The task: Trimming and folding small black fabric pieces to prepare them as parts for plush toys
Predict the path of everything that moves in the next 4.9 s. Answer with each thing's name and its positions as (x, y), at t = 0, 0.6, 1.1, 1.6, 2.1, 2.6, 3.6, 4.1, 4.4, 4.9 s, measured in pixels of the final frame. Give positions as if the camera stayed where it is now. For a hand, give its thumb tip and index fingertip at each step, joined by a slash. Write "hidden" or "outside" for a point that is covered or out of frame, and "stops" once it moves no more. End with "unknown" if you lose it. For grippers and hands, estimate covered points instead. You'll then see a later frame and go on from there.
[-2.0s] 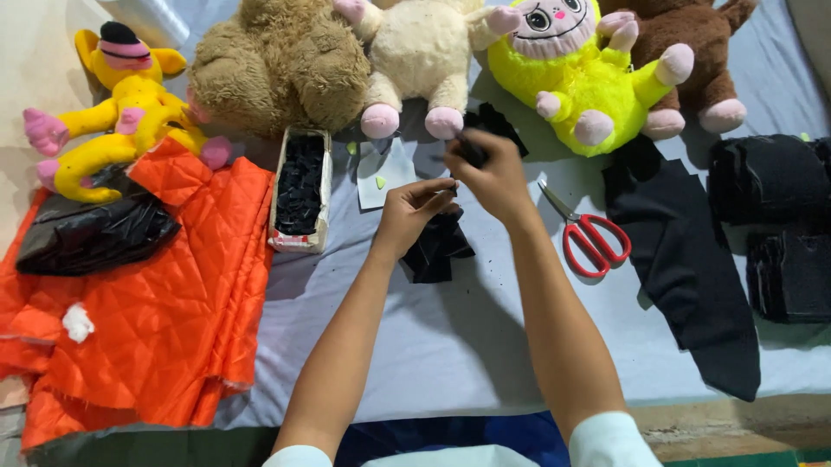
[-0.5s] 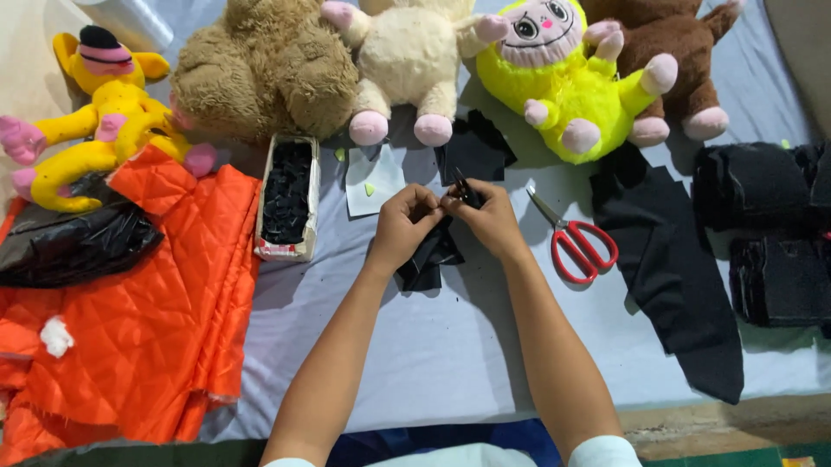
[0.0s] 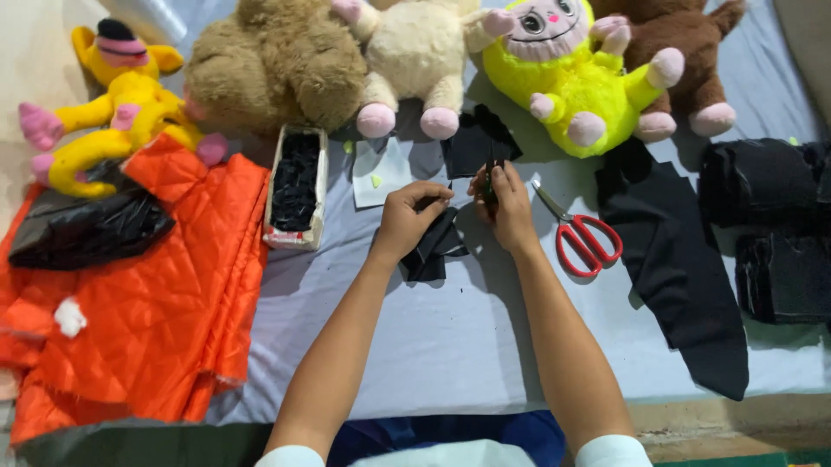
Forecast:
black thread snips: (490, 187) (473, 203) (466, 207) (464, 207) (482, 200) (481, 177) (457, 142) (477, 186) (470, 196) (460, 201)
right hand: (497, 165)/(479, 176) (479, 193)/(477, 211) (464, 201)/(468, 217) (463, 202)/(466, 217) (455, 219)/(459, 206) (453, 177)/(455, 176) (438, 136)/(441, 138) (474, 184)/(473, 195) (471, 185)/(472, 205) (457, 194)/(462, 212)

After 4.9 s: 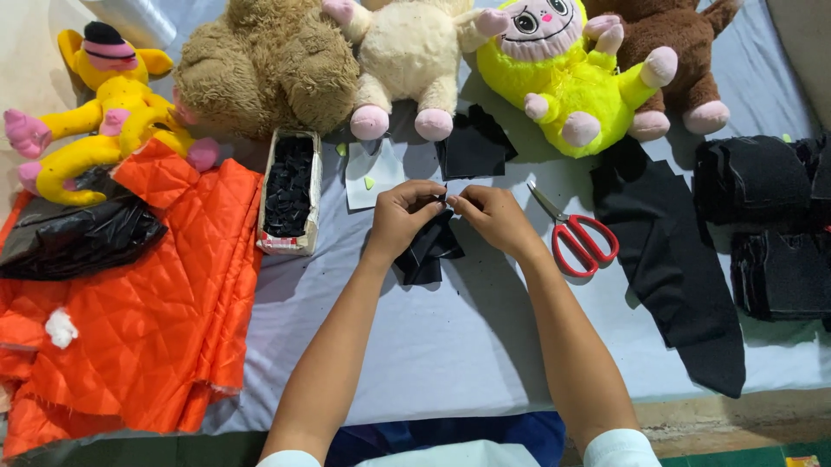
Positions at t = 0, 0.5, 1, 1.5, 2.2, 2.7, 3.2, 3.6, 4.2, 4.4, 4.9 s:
black thread snips: (456, 202) (462, 195) (473, 197) (472, 169) (322, 126) (495, 188) (460, 201) (455, 205) (484, 185) (482, 184) (470, 190)
right hand: (453, 196)/(458, 214) (466, 189)/(463, 207) (451, 204)/(445, 201) (453, 174)/(450, 169) (308, 141)/(310, 135) (478, 180)/(480, 190) (459, 194)/(463, 219) (455, 197)/(462, 223) (466, 178)/(465, 202) (461, 186)/(464, 200) (443, 193)/(446, 191)

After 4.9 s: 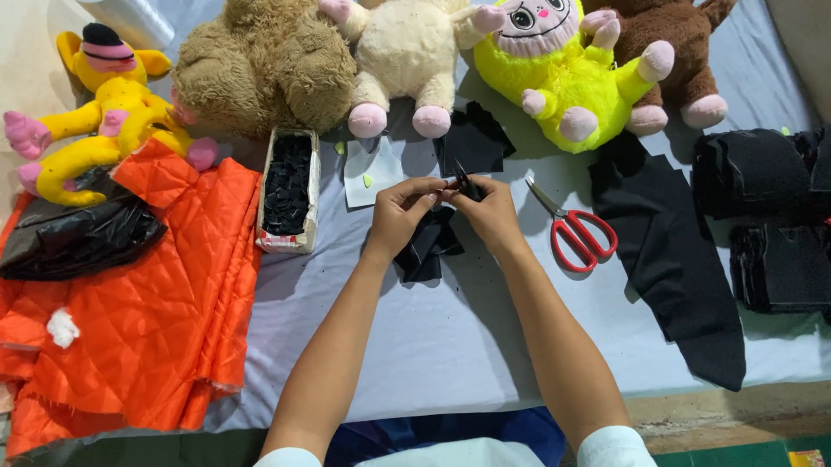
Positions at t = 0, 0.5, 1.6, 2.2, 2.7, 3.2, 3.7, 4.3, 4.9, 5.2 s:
black thread snips: (466, 185) (450, 152) (473, 192) (475, 190) (483, 195) (480, 196) (504, 180) (472, 197) (510, 173) (512, 170)
small stitched black fabric piece: (427, 246) (427, 246) (427, 246) (423, 225) (428, 220) (430, 219) (447, 212) (406, 194) (443, 181) (452, 190)
left hand: (436, 192)/(443, 178) (437, 201)/(446, 189) (405, 179)/(410, 170) (424, 189)/(423, 203) (408, 180)/(421, 177) (414, 183)/(420, 168) (399, 175)/(419, 225) (389, 175)/(398, 169) (399, 173)/(391, 147) (417, 185)/(416, 156)
right hand: (440, 190)/(442, 187) (426, 154)/(431, 149) (453, 204)/(456, 203) (453, 188)/(453, 195) (458, 206)/(457, 204) (462, 208)/(456, 203) (480, 182)/(486, 189) (447, 198)/(442, 194) (480, 171)/(492, 185) (485, 171)/(496, 185)

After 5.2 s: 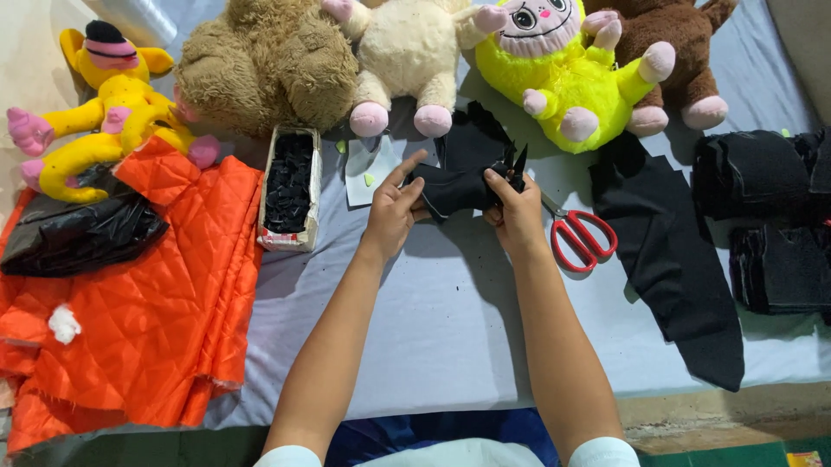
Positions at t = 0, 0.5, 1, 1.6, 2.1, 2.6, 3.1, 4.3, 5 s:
black thread snips: (514, 170) (479, 212) (496, 178) (474, 198) (457, 199) (453, 200) (449, 199) (440, 198) (440, 202)
small stitched black fabric piece: (454, 188) (459, 246) (433, 217) (415, 194) (407, 186) (408, 187) (402, 187) (392, 180) (397, 183)
left hand: (420, 184)/(418, 155) (447, 218)/(458, 188) (439, 214)/(439, 206) (430, 192)/(417, 173) (427, 196)/(407, 166) (428, 194)/(408, 166) (421, 182)/(398, 168) (413, 187)/(390, 160) (418, 194)/(395, 164)
right hand: (487, 170)/(498, 184) (452, 230)/(459, 231) (478, 172)/(469, 176) (479, 182)/(471, 216) (459, 185)/(459, 222) (455, 192)/(456, 225) (453, 185)/(444, 217) (445, 192)/(436, 213) (441, 193)/(433, 215)

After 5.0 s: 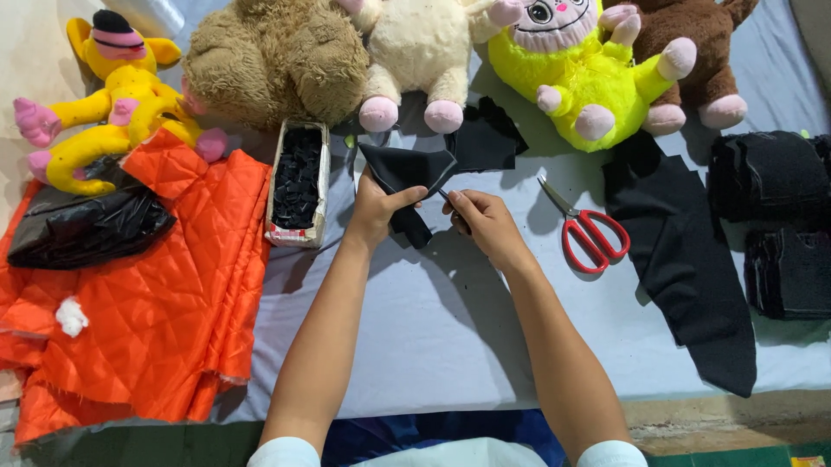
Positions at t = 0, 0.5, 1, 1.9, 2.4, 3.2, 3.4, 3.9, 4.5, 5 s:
black thread snips: (449, 200) (449, 200) (450, 200) (450, 199) (450, 197) (501, 175) (505, 172) (521, 173) (504, 195) (525, 180)
small stitched black fabric piece: (406, 179) (406, 179) (407, 179) (407, 178) (407, 178) (439, 202) (440, 204) (454, 176) (451, 225) (455, 217)
left hand: (427, 191)/(404, 160) (427, 191)/(406, 157) (425, 191)/(404, 157) (426, 190)/(405, 158) (427, 189)/(409, 160) (433, 182)/(435, 173) (444, 198)/(443, 180) (436, 187)/(439, 184) (424, 191)/(437, 173) (446, 228)/(441, 192)
right hand: (451, 190)/(442, 212) (452, 193)/(444, 215) (452, 189)/(442, 214) (453, 189)/(444, 214) (454, 190)/(449, 217) (475, 174)/(480, 180) (478, 173)/(486, 180) (495, 171)/(511, 191) (484, 211)/(484, 202) (501, 193)/(500, 183)

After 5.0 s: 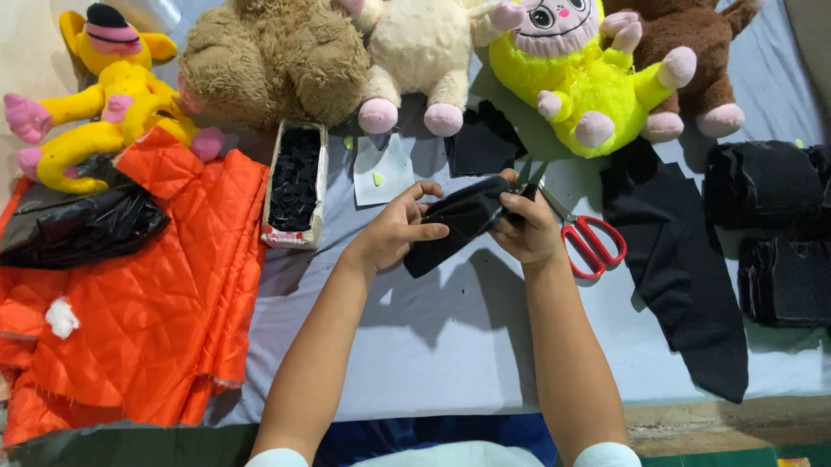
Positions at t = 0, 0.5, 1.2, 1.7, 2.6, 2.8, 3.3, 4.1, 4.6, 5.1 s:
black thread snips: (526, 185) (505, 181) (454, 201) (450, 200) (449, 201) (452, 198) (492, 185) (484, 192) stops
small stitched black fabric piece: (454, 222) (432, 202) (421, 190) (421, 188) (418, 183) (413, 181) (426, 216) (442, 227) (433, 222) (431, 221)
left hand: (446, 233)/(441, 196) (434, 202)/(425, 161) (432, 203)/(418, 152) (436, 203)/(418, 150) (431, 199)/(412, 148) (426, 196)/(402, 146) (442, 201)/(427, 163) (447, 193)/(410, 140) (421, 181)/(425, 192) (410, 178)/(421, 155)
right hand: (501, 198)/(500, 188) (520, 159)/(493, 170) (462, 191)/(459, 231) (452, 192)/(451, 227) (455, 197)/(454, 226) (459, 189)/(454, 220) (463, 194)/(467, 188) (459, 194)/(465, 194) (449, 204)/(450, 199) (450, 196)/(452, 199)

